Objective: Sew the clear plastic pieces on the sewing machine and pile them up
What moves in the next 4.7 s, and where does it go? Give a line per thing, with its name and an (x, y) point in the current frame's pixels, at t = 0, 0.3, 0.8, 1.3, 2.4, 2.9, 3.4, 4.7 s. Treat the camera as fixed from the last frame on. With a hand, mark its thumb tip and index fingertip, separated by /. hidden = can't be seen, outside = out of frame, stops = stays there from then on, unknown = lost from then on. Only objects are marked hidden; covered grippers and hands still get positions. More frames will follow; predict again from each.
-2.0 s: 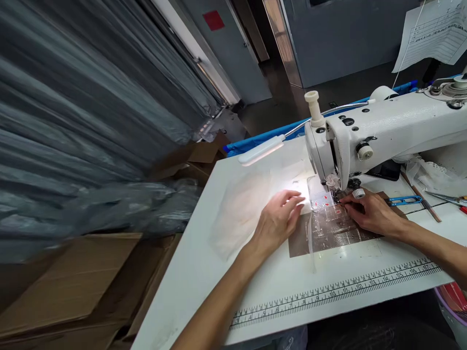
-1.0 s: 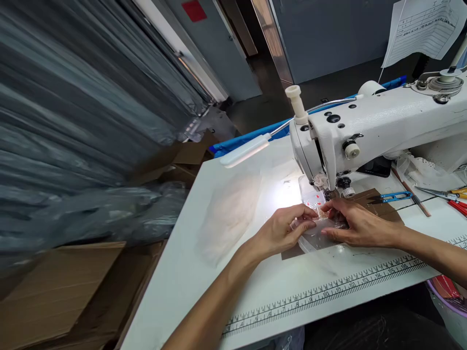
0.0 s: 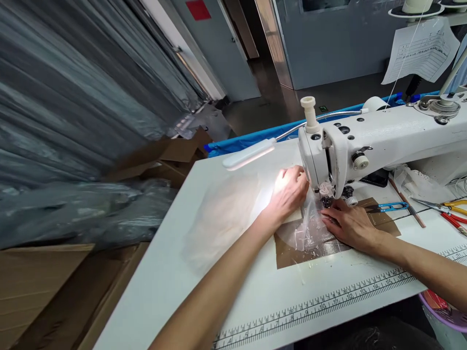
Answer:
clear plastic piece: (308, 222) (317, 220) (318, 229) (324, 225) (323, 226) (322, 224) (319, 226) (320, 222)
left hand: (309, 183)/(309, 188) (317, 236)/(318, 236) (317, 230)/(319, 231) (323, 238)/(330, 240) (325, 237)/(327, 238) (323, 235)/(324, 239) (327, 251)/(322, 233) (321, 230)/(323, 215)
right hand: (325, 218)/(322, 216) (331, 216)/(322, 212) (338, 245)/(322, 244) (335, 222)/(321, 216) (337, 224)/(323, 219) (344, 227)/(328, 220) (338, 243)/(325, 232) (338, 243)/(324, 233)

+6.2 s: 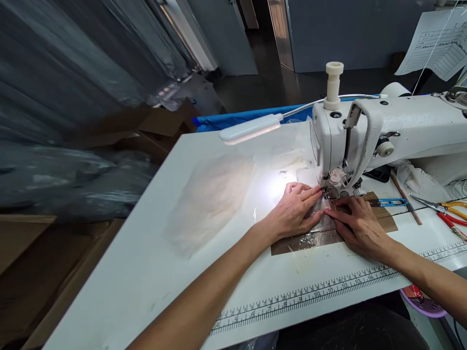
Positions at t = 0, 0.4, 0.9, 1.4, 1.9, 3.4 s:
clear plastic piece: (320, 202) (322, 203) (323, 208) (321, 203) (320, 201) (311, 190)
left hand: (322, 210)/(327, 195) (323, 215)/(322, 211) (323, 228)/(324, 226) (321, 232)/(323, 225) (319, 227)/(325, 216) (324, 217)/(318, 206)
right hand: (337, 219)/(324, 212) (337, 219)/(323, 211) (337, 219)/(325, 210) (337, 219)/(325, 209) (334, 214)/(325, 203) (345, 192)/(343, 199)

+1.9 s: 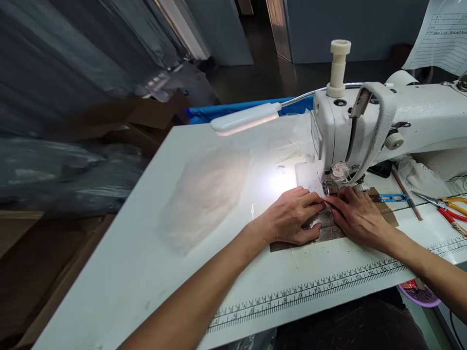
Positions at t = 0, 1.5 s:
clear plastic piece: (320, 196) (310, 186)
left hand: (319, 223)/(325, 212) (324, 213)/(318, 201)
right hand: (334, 209)/(324, 199) (345, 188)/(343, 195)

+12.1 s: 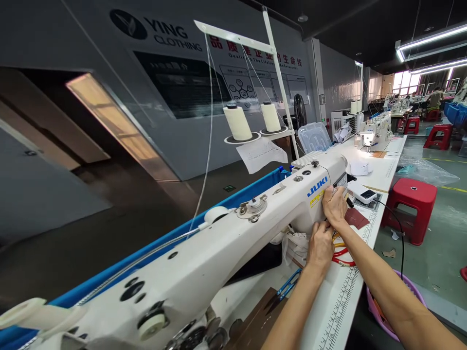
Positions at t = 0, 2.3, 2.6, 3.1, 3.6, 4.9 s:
right hand: (330, 186)/(331, 189) outside outside outside outside outside

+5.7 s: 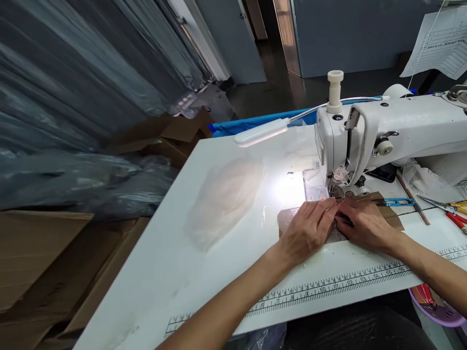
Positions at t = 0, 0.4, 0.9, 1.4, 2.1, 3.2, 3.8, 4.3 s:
left hand: (332, 216)/(338, 208) (331, 218)/(332, 218) (334, 220)/(334, 220) (329, 218)/(332, 222) (331, 218)/(332, 222) (328, 213)/(330, 205) (327, 207)/(330, 196) (329, 207)/(331, 197)
right hand: (338, 216)/(336, 216) (345, 206)/(338, 207) (339, 213)/(329, 207) (343, 212)/(329, 205) (348, 213)/(331, 210) (345, 221)/(332, 221) (343, 216)/(332, 212) (341, 217)/(332, 213)

